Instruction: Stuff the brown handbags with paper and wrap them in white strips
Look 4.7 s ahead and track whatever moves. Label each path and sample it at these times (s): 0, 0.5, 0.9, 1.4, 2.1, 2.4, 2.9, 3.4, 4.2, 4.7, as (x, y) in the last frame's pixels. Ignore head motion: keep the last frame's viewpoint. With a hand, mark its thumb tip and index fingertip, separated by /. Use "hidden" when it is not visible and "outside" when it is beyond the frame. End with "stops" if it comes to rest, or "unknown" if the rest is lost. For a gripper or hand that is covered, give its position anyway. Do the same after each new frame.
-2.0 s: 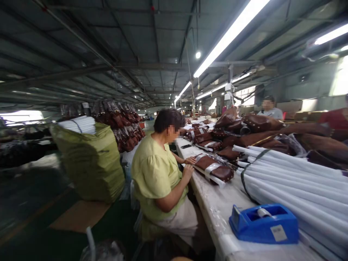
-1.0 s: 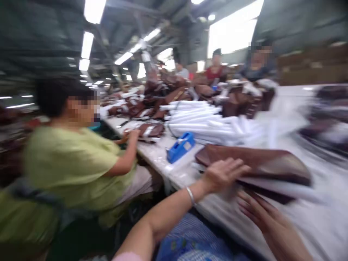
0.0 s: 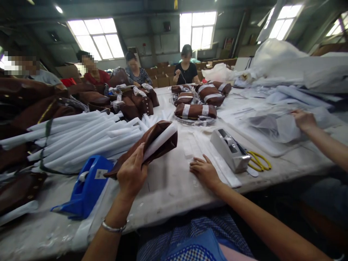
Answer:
brown leather handbag: (147, 147) (145, 145) (145, 142) (160, 156) (166, 180) (162, 175) (135, 138) (149, 152) (168, 165) (162, 162)
white wrapping strip: (196, 163) (188, 185) (184, 185) (183, 189) (177, 182) (174, 178) (169, 174) stops
left hand: (143, 160)/(142, 144) (141, 158)/(138, 141) (137, 158)/(132, 142) (161, 170)/(168, 160) (169, 199)/(178, 187) (164, 195)/(172, 184) (126, 157)/(112, 148) (135, 168)/(128, 162) (176, 189)/(174, 175) (165, 179)/(171, 166)
right hand: (191, 169)/(189, 170) (184, 176)/(183, 168) (166, 174)/(167, 157) (177, 175)/(172, 174) (178, 150)/(176, 154) (168, 148)/(166, 150) (185, 153)/(181, 158) (170, 183)/(160, 185) (180, 168)/(179, 166) (175, 177)/(176, 176)

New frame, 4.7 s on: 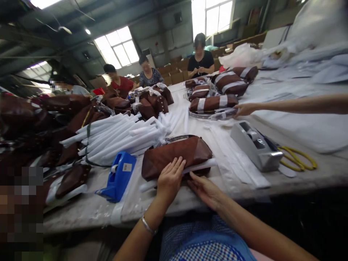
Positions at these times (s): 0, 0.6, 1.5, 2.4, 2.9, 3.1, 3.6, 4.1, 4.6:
white wrapping strip: (184, 170) (184, 170) hidden (181, 145) (189, 155) (190, 157) stops
left hand: (181, 175)/(186, 162) (184, 182)/(187, 166) (181, 178)/(187, 172) (180, 179)/(187, 170) (184, 178)/(189, 168) (185, 179)/(193, 168) (187, 181)/(196, 171) (189, 182)/(197, 173) (186, 181)/(196, 172)
right hand: (190, 173)/(192, 173) (188, 177)/(191, 177) (185, 143)/(180, 144) (194, 147)/(188, 148) (201, 178)/(194, 177) (206, 192)/(199, 191) (204, 201)/(200, 195) (211, 189)/(202, 185) (201, 192)/(199, 191)

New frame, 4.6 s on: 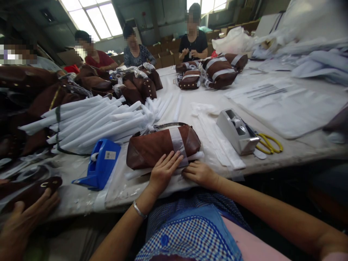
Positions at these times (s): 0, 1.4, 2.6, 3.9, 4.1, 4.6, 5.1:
brown leather handbag: (163, 147) (162, 148) (160, 148) (159, 149) (158, 151) stops
piece of clear tape: hidden hidden hidden hidden (256, 129) (256, 153) (248, 154)
right hand: (185, 175)/(184, 174) (190, 163)/(182, 164) (181, 150)/(182, 151) (248, 132)/(246, 133) (258, 128)/(257, 129) (259, 152)/(256, 152) (258, 157)/(246, 156)

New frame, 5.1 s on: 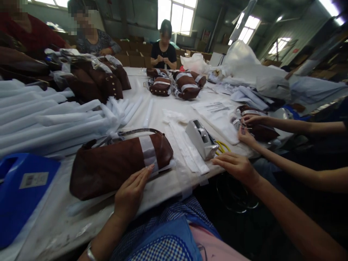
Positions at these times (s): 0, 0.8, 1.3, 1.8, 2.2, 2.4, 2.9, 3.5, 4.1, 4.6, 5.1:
brown leather handbag: (121, 165) (121, 164) (123, 163) (124, 161) (127, 159) (129, 158) (131, 156) (129, 161) (123, 148) (111, 142) (99, 135)
white wrapping strip: (148, 153) (145, 149) (145, 150) (146, 150) (147, 152) (147, 153) (147, 149) (147, 147) (134, 128) (117, 121) (101, 116)
white wrapping strip: hidden hidden hidden hidden hidden hidden hidden (182, 157) (178, 151) (151, 171) (145, 169)
piece of clear tape: (213, 161) (147, 159) (148, 160) (148, 155) hidden hidden hidden hidden hidden hidden hidden
left hand: (141, 179)/(152, 167) (143, 180)/(151, 169) (146, 180)/(153, 172) (145, 177)/(153, 167) (121, 192)/(130, 177) (99, 197)/(112, 181) (105, 195)/(111, 177) (117, 201)/(117, 184) (103, 180)/(94, 166) (94, 177)/(73, 165) (82, 175)/(53, 164)
right hand: (220, 164)/(211, 163) (151, 162)/(154, 159) (150, 161)/(152, 155) (154, 147)/(149, 142) (161, 168)/(152, 160) (156, 183)/(149, 177) (132, 189)/(135, 187) (126, 179)/(121, 179) (178, 165)/(176, 158) (160, 175)/(161, 161) (146, 159)/(133, 154)

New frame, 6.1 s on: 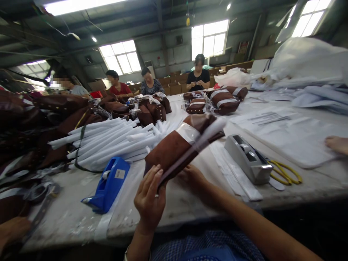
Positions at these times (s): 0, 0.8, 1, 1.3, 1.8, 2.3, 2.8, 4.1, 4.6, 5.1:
brown leather handbag: (182, 146) (193, 176) (191, 174) (188, 171) (187, 170) (191, 173) (191, 174) (194, 176) (194, 178) (193, 179)
white wrapping strip: (188, 133) (212, 171) (210, 169) (205, 164) (206, 164) (212, 167) (216, 172) (213, 171) (214, 173) (210, 169)
white wrapping strip: (188, 187) hidden hidden hidden hidden (162, 154) (165, 161) (164, 152) hidden hidden
left hand: (163, 181)/(162, 171) (182, 204)/(191, 199) (181, 205)/(190, 199) (180, 198)/(188, 191) (178, 197)/(187, 190) (185, 200)/(193, 194) (185, 201)/(193, 195) (188, 208)/(196, 202) (188, 211)/(195, 204) (189, 209)/(194, 205)

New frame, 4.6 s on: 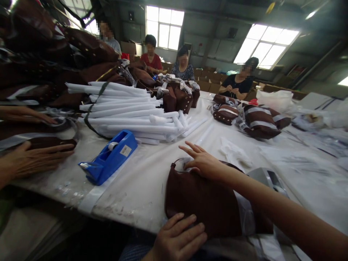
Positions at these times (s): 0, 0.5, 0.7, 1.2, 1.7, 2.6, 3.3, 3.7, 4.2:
brown leather handbag: (215, 203) (213, 204) (212, 204) (211, 203) (214, 202) (216, 206) (215, 203) (213, 196) (223, 194)
white wrapping strip: (245, 213) (241, 206) (240, 208) (243, 216) (245, 218) (247, 213) (245, 209) (248, 213) (249, 192)
white wrapping strip: hidden hidden hidden (184, 158) (188, 159) (198, 159) (191, 155) (196, 153) (202, 176)
left hand: (196, 241)/(206, 237) (197, 239)/(205, 237) (198, 240)/(205, 237) (196, 239)/(205, 235) (196, 238)/(206, 234) (196, 236)/(206, 232) (195, 234)/(205, 231) (195, 229)/(206, 226) (202, 224)/(212, 218)
right hand: (194, 169)/(187, 171) (190, 169)/(185, 171) (183, 160)/(182, 163) (181, 155)/(191, 156) (190, 157)/(188, 143) (213, 169)/(203, 171) (195, 169)/(190, 165) (193, 158)/(196, 133) (197, 189)/(188, 175)

